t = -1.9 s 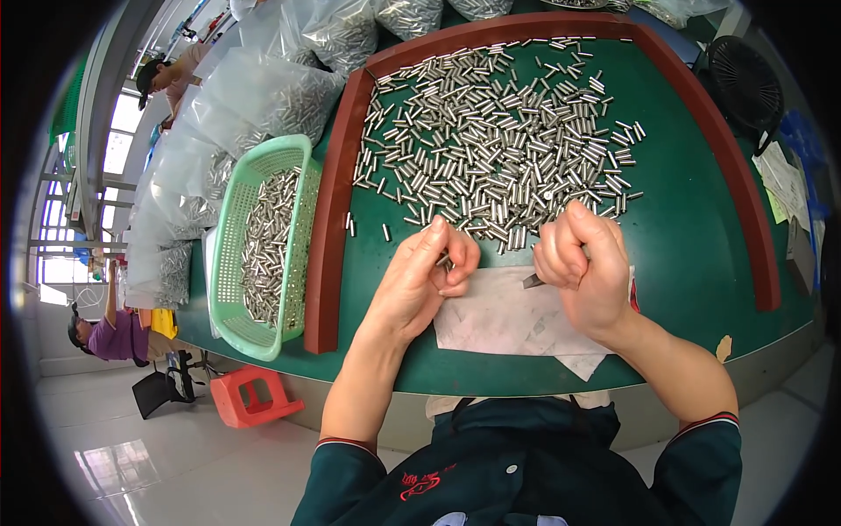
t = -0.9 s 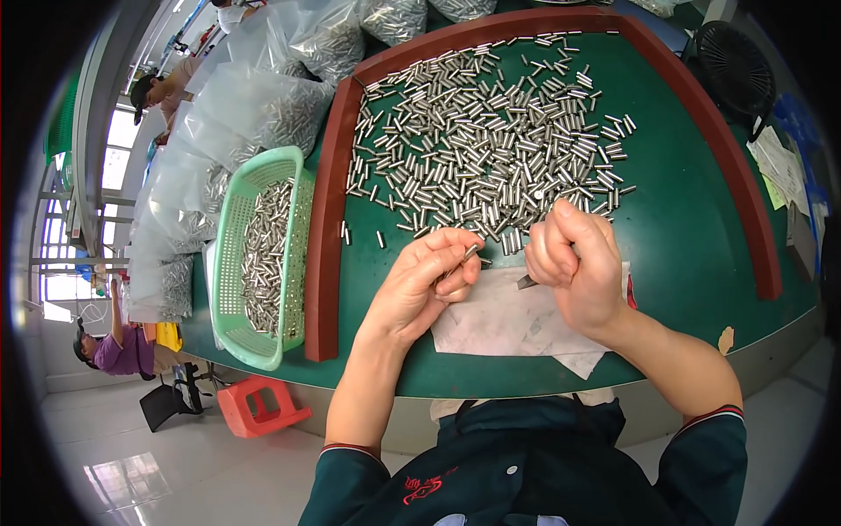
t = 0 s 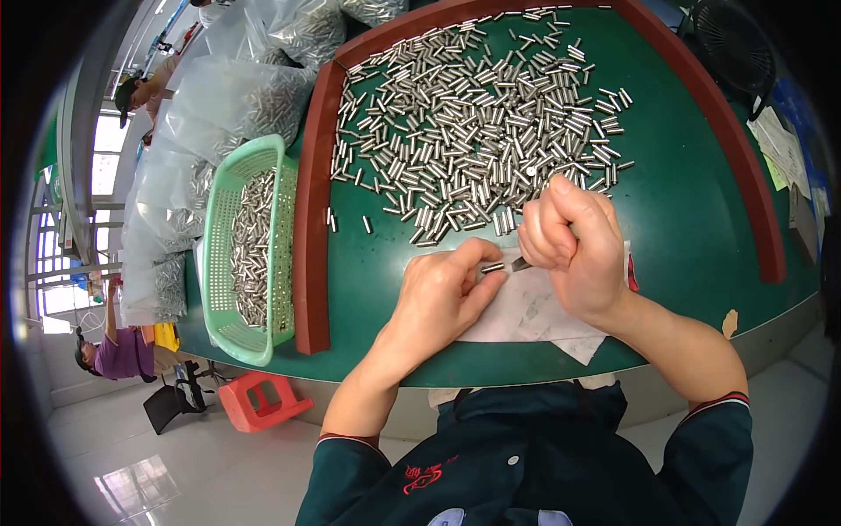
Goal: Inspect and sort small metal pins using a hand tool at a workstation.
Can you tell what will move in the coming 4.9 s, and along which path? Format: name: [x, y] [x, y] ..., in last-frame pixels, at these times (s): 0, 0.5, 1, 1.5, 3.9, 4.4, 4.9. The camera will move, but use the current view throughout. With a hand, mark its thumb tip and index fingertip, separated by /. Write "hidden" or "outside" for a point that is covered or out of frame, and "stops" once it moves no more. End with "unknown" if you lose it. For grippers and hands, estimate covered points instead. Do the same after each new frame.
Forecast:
flat metal hand tool: [520, 264] [512, 260] [509, 261] [498, 262] hidden [520, 268] [521, 262]
small steel pin: [493, 267] [498, 267] [499, 268] [499, 269] [468, 234] [472, 234] [493, 266]
left hand: [492, 277]/[483, 267] [487, 274]/[475, 275] [488, 275]/[478, 275] [489, 276]/[479, 277] [454, 235]/[469, 229] [462, 235]/[476, 239] [490, 273]/[479, 268]
right hand: [555, 176]/[575, 249] [559, 176]/[574, 249] [560, 178]/[575, 252] [535, 217]/[553, 281] unknown

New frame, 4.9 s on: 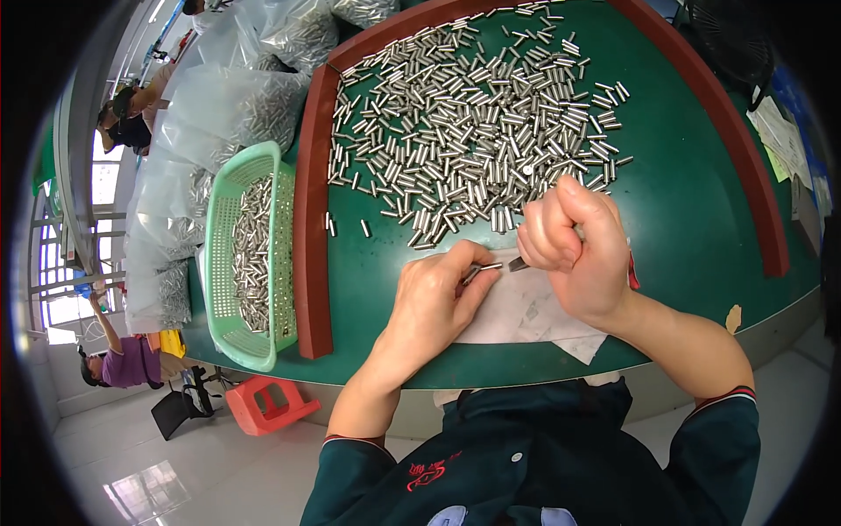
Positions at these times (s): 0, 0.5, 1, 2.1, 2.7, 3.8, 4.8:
small steel pin: [491, 267] [497, 267] [497, 267] [443, 234] hidden hidden hidden
small steel pin: hidden hidden hidden hidden [457, 220] [500, 267] [465, 249]
left hand: [489, 274]/[477, 269] [488, 274]/[475, 273] [488, 274]/[475, 275] [416, 215]/[443, 241] [450, 222]/[441, 218] [487, 273]/[474, 275] [457, 251]/[463, 247]
right hand: [562, 174]/[577, 250] [557, 178]/[571, 254] [553, 185]/[569, 259] [555, 191]/[574, 258] [553, 194]/[573, 258] unknown

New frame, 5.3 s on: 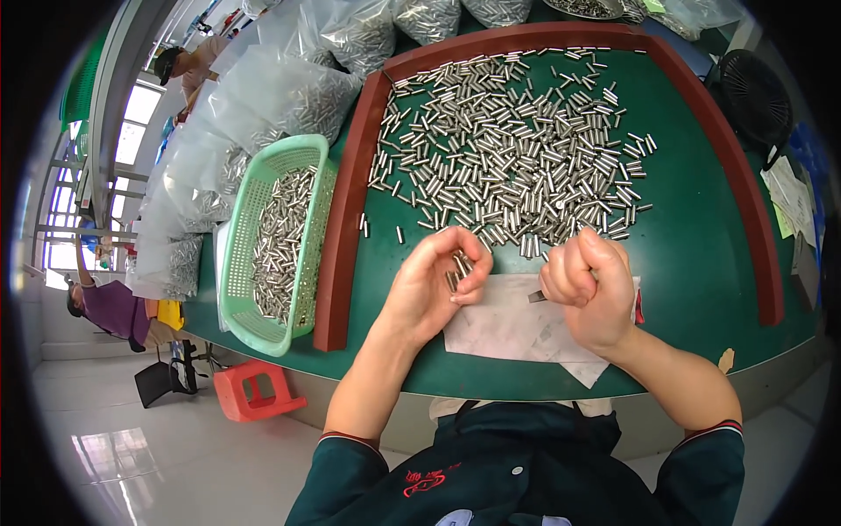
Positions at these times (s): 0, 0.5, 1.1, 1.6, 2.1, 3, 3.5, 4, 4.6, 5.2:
small steel pin: hidden hidden [501, 268] [504, 266] [499, 264] [479, 249] hidden hidden hidden hidden
left hand: [449, 228]/[466, 259] [477, 264]/[465, 255] [486, 268]/[489, 263] [493, 266]/[499, 261] [490, 257]/[505, 262] [468, 238]/[490, 249] [215, 257]/[222, 238] [424, 262]/[416, 255] [448, 254]/[448, 251] [458, 260]/[467, 250]

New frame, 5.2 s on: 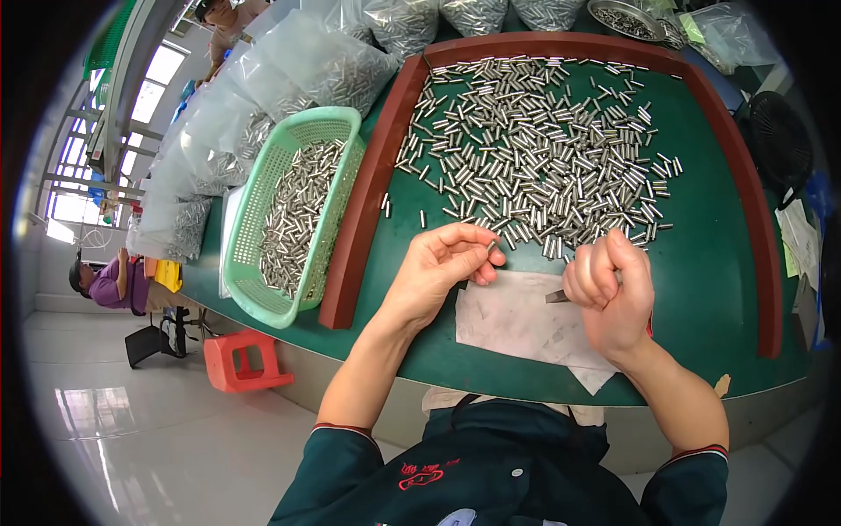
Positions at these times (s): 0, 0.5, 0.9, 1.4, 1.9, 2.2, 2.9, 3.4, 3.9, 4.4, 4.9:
small steel pin: [491, 246] [473, 243] hidden hidden hidden hidden hidden hidden hidden hidden hidden
small steel pin: hidden hidden hidden [477, 244] [534, 287] [532, 293] [537, 294] stops
left hand: [482, 251]/[492, 242] [464, 236]/[481, 236] [465, 247]/[453, 243] [469, 243]/[476, 245] [522, 292]/[523, 283] [529, 301]/[521, 289] [522, 300]/[520, 294] [522, 300]/[521, 294] [525, 300]/[518, 301] [524, 301]/[522, 295] [525, 300]/[515, 302]

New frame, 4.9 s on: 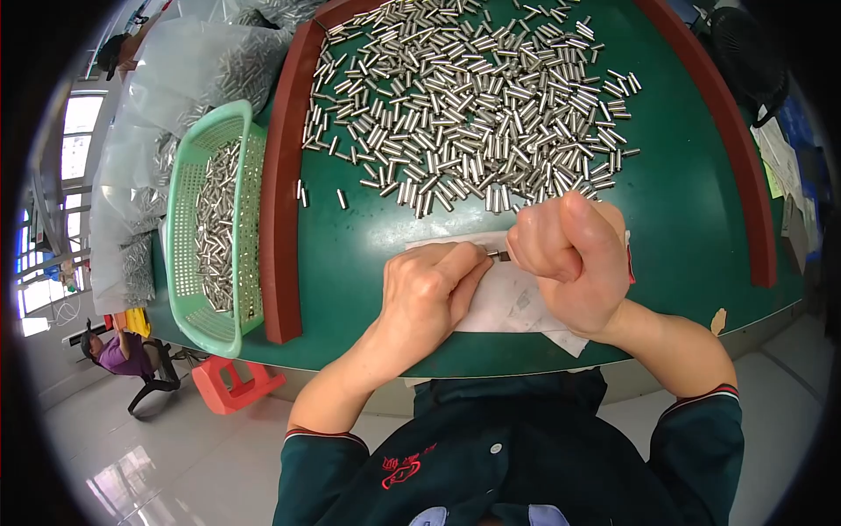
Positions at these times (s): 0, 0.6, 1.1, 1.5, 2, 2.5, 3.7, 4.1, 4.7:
small steel pin: [493, 254] [463, 231] hidden hidden hidden hidden hidden hidden hidden
small steel pin: hidden hidden hidden [451, 208] [489, 253] [489, 253] [437, 227] [422, 230] hidden
left hand: [478, 264]/[466, 269] [455, 240]/[448, 244] [410, 207]/[414, 208] [436, 220]/[432, 211] [469, 264]/[465, 259] [471, 264]/[466, 260] [427, 223]/[454, 215] [410, 215]/[436, 219] [435, 206]/[423, 203]
right hand: [571, 192]/[574, 269] [554, 191]/[568, 258] [555, 180]/[570, 251] [553, 179]/[570, 251] [570, 180]/[581, 252] [571, 181]/[579, 261] [559, 177]/[573, 251] unknown

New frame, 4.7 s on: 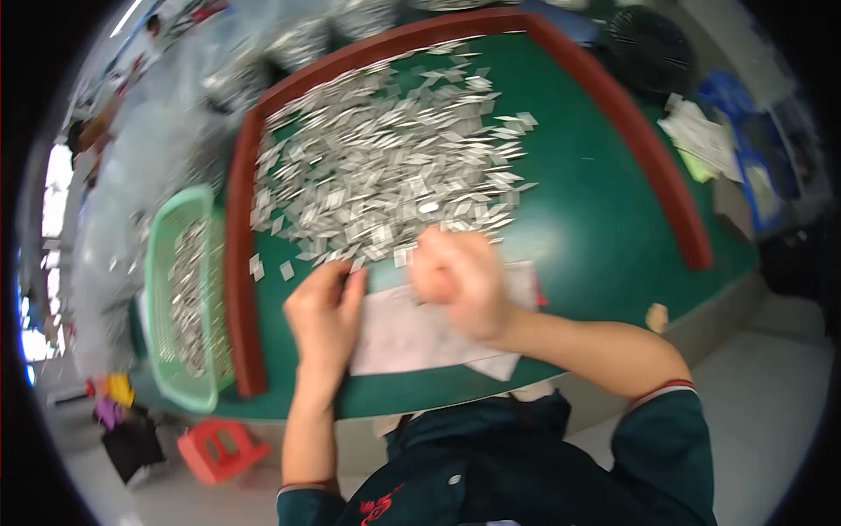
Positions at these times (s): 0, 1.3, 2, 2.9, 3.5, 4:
flat metal hand tool: hidden [415, 295] [416, 299] [414, 291] [399, 320] [397, 324]
left hand: [357, 274]/[347, 272] [381, 314]/[380, 304] [377, 297]/[385, 287] [395, 330]/[385, 323] [394, 332]/[387, 330] [394, 333]/[389, 329]
right hand: [428, 229]/[448, 290] [470, 255]/[487, 308] [472, 217]/[489, 278] [476, 194]/[497, 265] [427, 232]/[454, 295] [427, 236]/[455, 300]

